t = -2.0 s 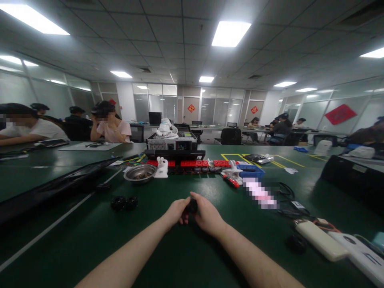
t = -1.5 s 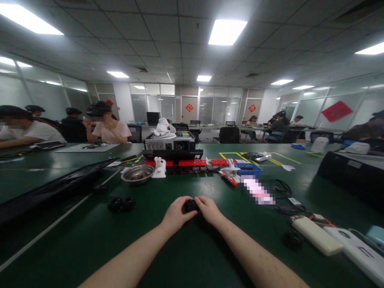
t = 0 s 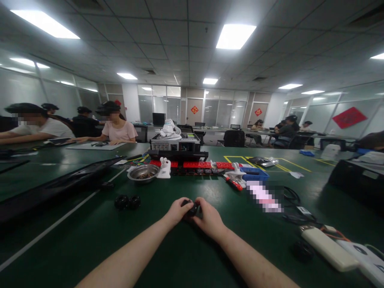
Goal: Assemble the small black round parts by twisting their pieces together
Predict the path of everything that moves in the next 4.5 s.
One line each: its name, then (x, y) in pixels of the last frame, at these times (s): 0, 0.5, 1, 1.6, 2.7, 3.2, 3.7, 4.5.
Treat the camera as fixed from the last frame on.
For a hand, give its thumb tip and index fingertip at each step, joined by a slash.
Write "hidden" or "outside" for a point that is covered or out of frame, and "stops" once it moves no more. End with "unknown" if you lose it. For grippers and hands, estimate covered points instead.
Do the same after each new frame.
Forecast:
left hand: (193, 203)/(193, 203) (195, 201)/(194, 199) (195, 201)/(194, 201) (192, 194)/(193, 201) (192, 196)/(193, 203) (195, 201)/(194, 199) (191, 193)/(193, 200) (196, 202)/(196, 201)
right hand: (193, 218)/(194, 203) (197, 201)/(195, 208) (195, 208)/(197, 195) (196, 209)/(194, 196) (198, 214)/(192, 203) (197, 201)/(196, 207) (197, 211)/(193, 195) (198, 203)/(196, 203)

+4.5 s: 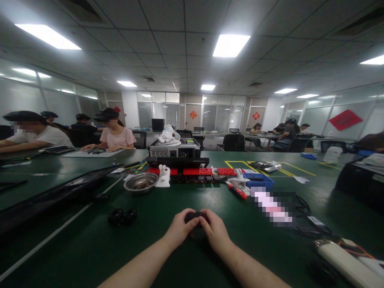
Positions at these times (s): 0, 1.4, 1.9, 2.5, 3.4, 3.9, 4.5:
left hand: (198, 216)/(197, 215) (193, 209)/(194, 212) (196, 212)/(197, 214) (194, 210)/(194, 213) (194, 211)/(194, 211) (198, 216)/(194, 209) (194, 211)/(194, 209)
right hand: (200, 217)/(198, 216) (197, 224)/(199, 206) (198, 216)/(197, 224) (198, 217)/(199, 211) (196, 226)/(196, 211) (198, 216)/(200, 228) (200, 214)/(199, 221)

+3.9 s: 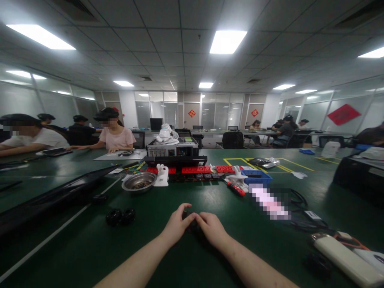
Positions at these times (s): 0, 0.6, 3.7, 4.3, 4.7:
left hand: (195, 213)/(192, 207) (192, 209)/(192, 207) (198, 218)/(197, 215) stops

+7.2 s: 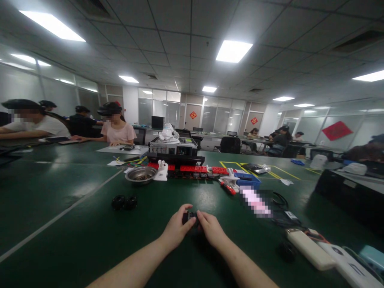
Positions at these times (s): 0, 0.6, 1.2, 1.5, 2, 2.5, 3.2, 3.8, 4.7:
small black round part: (191, 218) (188, 215) (191, 219) (188, 216) (189, 225) (183, 215) (188, 217) stops
left hand: (194, 216)/(192, 207) (191, 211)/(190, 210) (191, 211)/(193, 213) (190, 211)/(190, 210) (188, 209)/(191, 210) (184, 204)/(186, 207) (188, 206)/(189, 210) (196, 219)/(194, 212) (194, 215)/(191, 208)
right hand: (198, 211)/(196, 224) (194, 218)/(195, 210) (196, 215)/(196, 224) (195, 217)/(193, 211) (193, 222)/(194, 225) (193, 220)/(193, 217) (193, 221)/(191, 214) (196, 213)/(193, 224) (197, 211)/(193, 228)

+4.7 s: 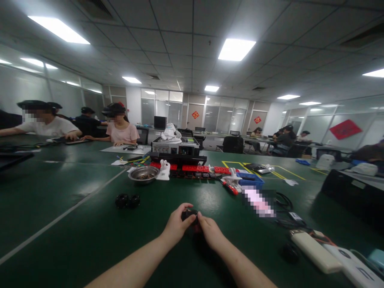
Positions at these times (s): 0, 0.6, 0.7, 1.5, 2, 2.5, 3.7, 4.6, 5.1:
small black round part: (190, 217) (187, 220) (189, 220) (190, 221) (192, 219) (189, 220) (194, 224) (192, 218) (190, 217)
left hand: (195, 215)/(193, 207) (188, 204)/(192, 212) (191, 208)/(192, 213) (191, 209)/(192, 212) (197, 219)/(195, 207) (191, 209)/(193, 214) (199, 220)/(197, 212) (194, 212)/(192, 206) (188, 205)/(191, 209)
right hand: (199, 210)/(195, 228) (193, 230)/(189, 210) (192, 229)/(191, 209) (192, 228)/(195, 218) (200, 210)/(197, 228) (193, 224)/(191, 214) (200, 210)/(198, 225) (201, 209)/(198, 219) (195, 225)/(190, 209)

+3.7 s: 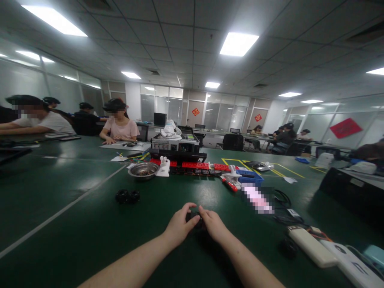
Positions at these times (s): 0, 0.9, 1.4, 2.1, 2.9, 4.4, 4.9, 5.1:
left hand: (198, 216)/(197, 208) (194, 208)/(191, 202) (188, 201)/(191, 205) (193, 209)/(192, 201) (193, 210)/(192, 201) (191, 204)/(190, 206) (192, 206)/(191, 204) (190, 203)/(191, 208)
right hand: (200, 206)/(197, 221) (201, 205)/(197, 215) (195, 221)/(190, 205) (195, 214)/(196, 222) (197, 209)/(196, 225) (193, 223)/(193, 207) (195, 216)/(193, 219) (195, 225)/(190, 207)

